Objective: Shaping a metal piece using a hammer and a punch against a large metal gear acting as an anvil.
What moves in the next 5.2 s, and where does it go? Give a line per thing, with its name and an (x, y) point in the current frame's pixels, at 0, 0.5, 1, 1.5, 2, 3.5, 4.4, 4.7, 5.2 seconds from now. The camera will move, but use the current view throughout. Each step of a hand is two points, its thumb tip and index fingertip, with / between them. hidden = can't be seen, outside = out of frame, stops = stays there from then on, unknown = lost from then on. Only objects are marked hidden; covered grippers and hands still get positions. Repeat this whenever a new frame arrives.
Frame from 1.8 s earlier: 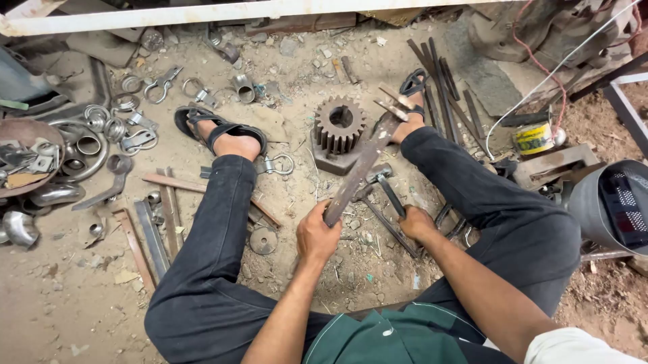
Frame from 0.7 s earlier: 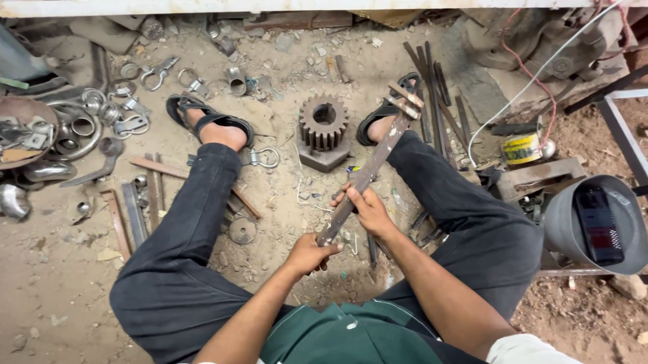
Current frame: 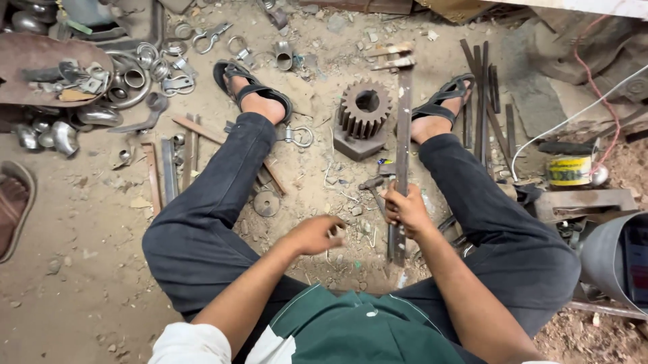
long metal bar with two prongs: (402, 157) (406, 162) (400, 163) (397, 175) (392, 157) (391, 184) (382, 186) (383, 179) (392, 170)
left hand: (344, 243)/(344, 227) (336, 229)/(336, 218) (333, 226)/(333, 216) (329, 223)/(328, 214) (330, 227)/(327, 217) (235, 172)/(229, 162) (317, 217)/(318, 210) (352, 228)/(355, 220) (365, 224)/(362, 219)
right hand: (383, 193)/(393, 197) (395, 208)/(398, 212) (382, 211)/(388, 215) (381, 221)/(388, 224) (384, 202)/(388, 205) (383, 201)/(391, 209) (373, 197)/(374, 198) (381, 192)/(379, 202) (384, 190)/(382, 198)

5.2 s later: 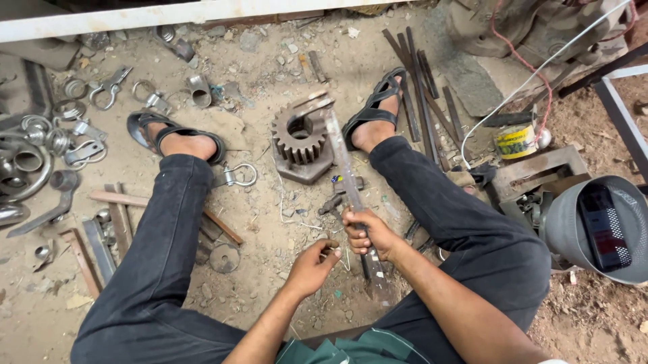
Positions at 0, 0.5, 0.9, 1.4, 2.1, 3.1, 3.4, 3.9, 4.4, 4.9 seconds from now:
long metal bar with two prongs: (352, 192) (333, 197) (325, 199) (323, 196) (322, 190) (314, 206) (299, 192) (313, 195) (365, 197) (376, 211)
short flat metal strip: (453, 113) (453, 113) (453, 113) (453, 113) (454, 108) (364, 134) (338, 131) (316, 128) (322, 130) (320, 135)
left hand: (339, 253)/(335, 246) (369, 273)/(376, 277) (348, 256)/(348, 262) (340, 259)/(338, 263) (342, 260)/(338, 262) (330, 235)/(331, 245) (320, 231)/(323, 242) (329, 239)/(318, 243) (345, 223)/(332, 201) (306, 136)/(302, 123)
right hand: (349, 215)/(349, 223) (330, 224)/(330, 214) (349, 204)/(359, 181) (453, 107)/(461, 109) (456, 130)/(459, 128) (390, 146)/(392, 142) (364, 145)/(367, 140) (346, 144)/(346, 133) (347, 178)/(351, 152) (360, 195)/(364, 169)

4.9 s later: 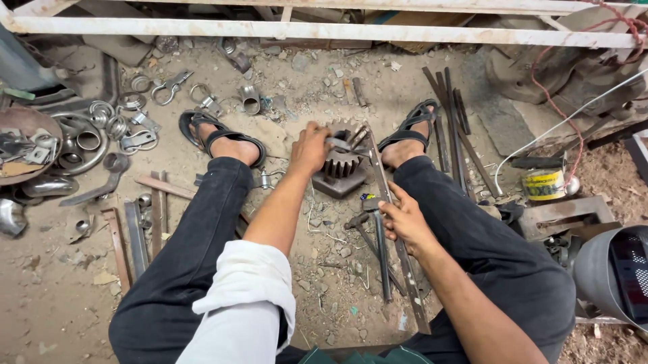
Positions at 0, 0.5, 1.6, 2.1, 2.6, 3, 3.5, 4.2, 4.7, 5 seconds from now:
long metal bar with two prongs: (393, 222) (390, 226) (374, 208) (358, 220) (348, 217) (348, 223) (366, 212) (434, 187) (413, 198) (379, 222)
short flat metal strip: (346, 147) (349, 151) (348, 142) (297, 180) (304, 173) (307, 175) (297, 190) (477, 145) stops
left hand: (333, 146)/(331, 135) (328, 154)/(323, 147) (325, 145)/(319, 147) (304, 192)/(291, 190) (282, 214)/(279, 209) (288, 213)/(290, 205) (283, 217)/(295, 214) (444, 155)/(444, 154) (397, 276)/(400, 272) (393, 295)/(388, 282)
right hand: (379, 205)/(385, 182) (372, 208)/(378, 184) (368, 211)/(364, 203) (361, 235)/(357, 229) (367, 243)/(365, 233) (361, 243)/(362, 229) (365, 231)/(366, 225) (425, 203)/(427, 202) (403, 206)/(404, 202) (382, 213)/(368, 216)

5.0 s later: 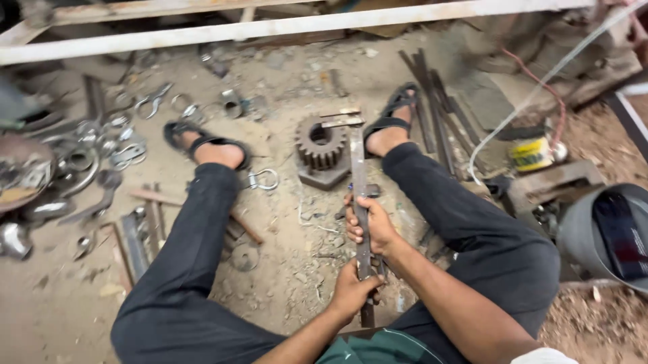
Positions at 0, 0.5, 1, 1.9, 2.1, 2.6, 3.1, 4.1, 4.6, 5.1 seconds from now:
long metal bar with two prongs: (360, 207) (337, 211) (336, 216) (335, 216) (327, 207) (311, 195) (312, 191) (316, 198) (313, 177) (315, 170)
large metal-handled hammer: (375, 222) (375, 222) (375, 222) (375, 222) (375, 222) (364, 226) (365, 221) (387, 190) (467, 281) (379, 190)
left hand: (381, 278)/(376, 266) (355, 261)/(351, 258) (349, 254)/(351, 256) (330, 243)/(349, 254) (319, 237)/(339, 249) (309, 221)/(319, 230) (315, 222)/(320, 221) (314, 227)/(325, 233) (316, 215)/(319, 220) (319, 209)/(319, 214)
right hand: (361, 199)/(348, 203) (331, 220)/(324, 225) (336, 211)/(324, 214) (328, 207)/(321, 217) (347, 195)/(339, 213) (361, 242)/(373, 234) (362, 233)/(376, 226) (381, 226)/(373, 215) (433, 321)/(407, 277) (373, 226)/(360, 210)

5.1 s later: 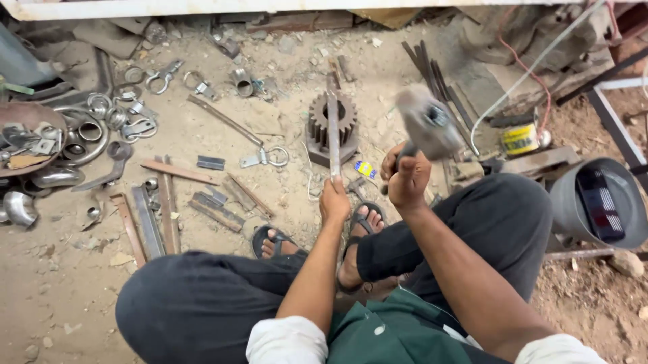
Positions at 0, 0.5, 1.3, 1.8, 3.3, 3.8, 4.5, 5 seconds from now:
long metal bar with two prongs: (334, 140) (334, 118) (331, 118) (333, 118) (346, 107) (337, 92) (331, 114) (328, 88)
large metal-handled hammer: (417, 136) (443, 33) (495, 22) (368, 101) (373, 119) (366, 121) stops
left hand: (338, 177)/(335, 183) (339, 173)/(333, 178) (331, 164)/(325, 173) (333, 163)/(326, 170) (339, 113)/(357, 108) (327, 99)/(351, 91) (333, 144)/(341, 156) (331, 138)/(321, 144)
right hand: (415, 165)/(394, 161) (437, 78)/(403, 64) (480, 70)/(448, 67) (363, 125)/(373, 140) (372, 142)/(378, 152) (363, 144)/(372, 149) stops

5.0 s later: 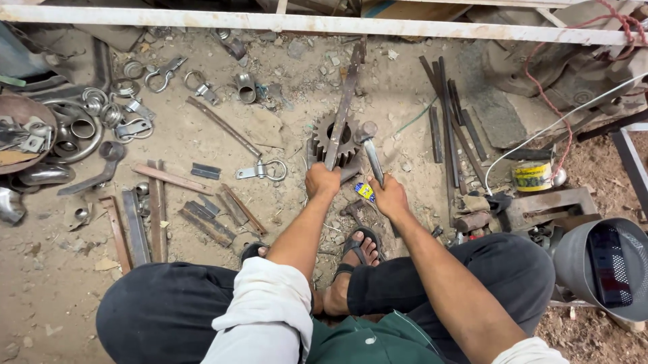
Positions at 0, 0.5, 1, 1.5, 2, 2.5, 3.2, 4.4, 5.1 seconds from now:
long metal bar with two prongs: (341, 113) (343, 120) (344, 118) (345, 118) (346, 113) (336, 118) (341, 126) (340, 121) (346, 130)
large metal-handled hammer: (374, 162) (555, 139) (407, 141) (509, 118) (377, 153) (372, 159) (382, 160) stops
left hand: (339, 167)/(328, 170) (340, 170)/(331, 174) (340, 172)/(332, 174) (337, 168)/(334, 170) (328, 162)/(332, 168) (346, 175)/(337, 181) (333, 141)/(359, 135) (329, 128)/(355, 136) (354, 156)/(356, 166)
right hand: (370, 178)/(380, 185) (520, 160)/(493, 136) (401, 167)/(407, 179) (473, 150)/(461, 160) (377, 175)/(386, 176) (373, 179)/(385, 181) (379, 170)/(388, 181) stops

